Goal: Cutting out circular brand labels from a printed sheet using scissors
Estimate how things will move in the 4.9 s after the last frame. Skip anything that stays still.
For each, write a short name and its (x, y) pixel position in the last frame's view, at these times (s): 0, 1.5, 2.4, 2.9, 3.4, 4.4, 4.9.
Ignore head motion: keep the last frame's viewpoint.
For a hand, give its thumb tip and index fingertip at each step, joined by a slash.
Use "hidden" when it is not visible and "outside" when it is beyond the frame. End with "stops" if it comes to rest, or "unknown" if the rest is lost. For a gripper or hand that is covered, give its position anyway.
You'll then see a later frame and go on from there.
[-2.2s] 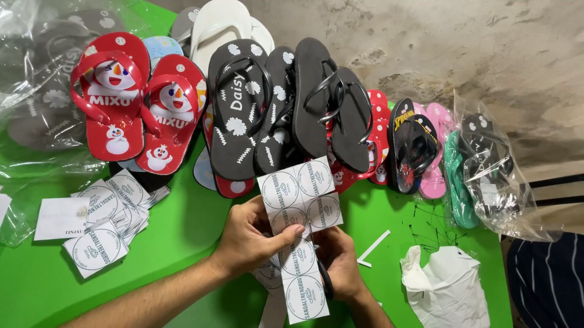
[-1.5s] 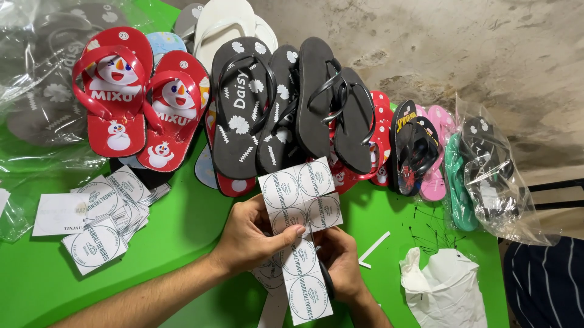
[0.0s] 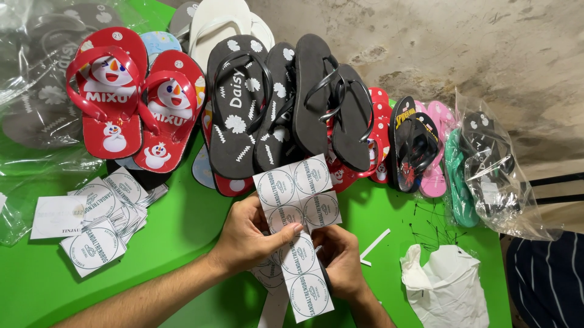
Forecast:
left hand: (299, 228)/(293, 208) (301, 231)/(296, 208) (303, 231)/(301, 211) (303, 231)/(297, 203) (297, 223)/(301, 213) (295, 218)/(296, 225) (295, 218)/(293, 231)

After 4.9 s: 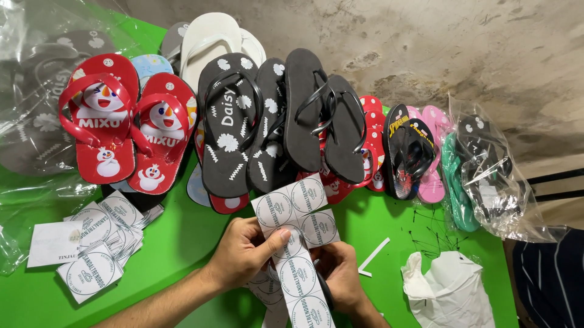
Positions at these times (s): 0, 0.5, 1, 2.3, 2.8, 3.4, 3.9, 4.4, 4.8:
right hand: (292, 274)/(301, 256) (290, 276)/(299, 256) (291, 276)/(296, 252) (289, 276)/(295, 248) stops

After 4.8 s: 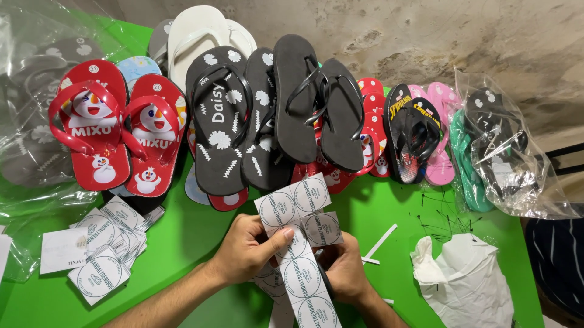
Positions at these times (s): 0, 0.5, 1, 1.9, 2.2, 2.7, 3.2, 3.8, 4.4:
printed sheet of round labels: (297, 244) (297, 245) (296, 245) (297, 248) (297, 248) (291, 247) (269, 238) (270, 238) (277, 240)
black-handled scissors: (325, 279) (325, 280) (326, 280) (326, 280) (326, 279) (317, 260) (328, 275) (317, 265) (317, 253)
left hand: (291, 231)/(290, 245) (292, 231)/(286, 249) (287, 228)/(291, 237) (290, 230)/(281, 251) (289, 230)/(282, 252) (286, 229)/(276, 249) (265, 229)/(258, 244) (265, 228)/(276, 230) (271, 225)/(279, 241)
right hand: (290, 267)/(291, 238) (290, 267)/(293, 240) (289, 270)/(289, 235) (292, 269)/(295, 244) (296, 265)/(298, 249) (296, 274)/(296, 226) (318, 293)/(317, 285) (301, 293)/(328, 253) (306, 272)/(315, 228)

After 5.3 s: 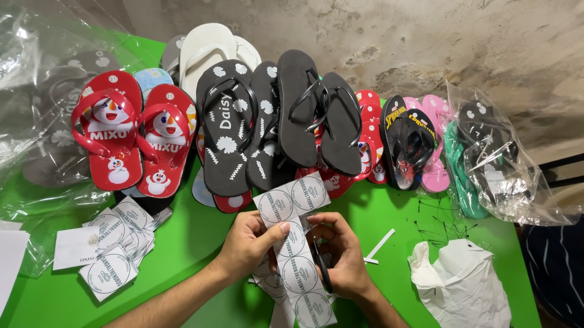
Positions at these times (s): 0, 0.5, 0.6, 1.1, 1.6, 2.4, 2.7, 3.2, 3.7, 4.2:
printed sheet of round labels: (294, 242) (300, 250) (299, 250) (296, 250) (296, 252) stops
left hand: (289, 225)/(288, 239) (297, 238)/(294, 251) (297, 238)/(294, 250) (289, 224)/(283, 241) (290, 227)/(275, 249) stops
right hand: (300, 266)/(310, 224) (297, 266)/(307, 230) (298, 263)/(306, 230) (299, 264)/(306, 230) (299, 260)/(305, 234) (299, 263)/(306, 232) (299, 264)/(306, 233) (300, 265)/(308, 239) stops

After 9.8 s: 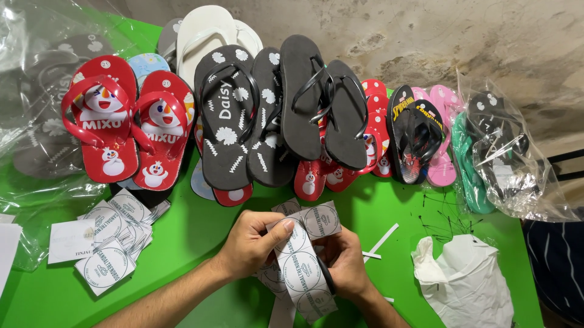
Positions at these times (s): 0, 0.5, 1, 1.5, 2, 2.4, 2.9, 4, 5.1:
printed sheet of round labels: (297, 257) (298, 257) (298, 257) (297, 257) (298, 257) (298, 257) (297, 258) (297, 258) (285, 270)
black-handled scissors: (325, 272) (325, 272) (324, 272) (325, 272) (325, 273) (324, 273) (324, 272) (322, 270) (313, 269)
left hand: (293, 223)/(269, 247) (293, 223)/(271, 247) (293, 223)/(272, 247) (294, 225)/(271, 248) (294, 225)/(274, 248) (295, 225)/(274, 248) (294, 224)/(273, 248) (294, 225)/(274, 248) (281, 226)/(259, 248)
right hand: (294, 266)/(300, 231) (296, 260)/(303, 235) (297, 260)/(304, 234) (298, 262)/(306, 238) (294, 265)/(301, 230) (295, 265)/(303, 231) (296, 263)/(303, 233) (296, 260)/(302, 232) (293, 278)/(299, 211)

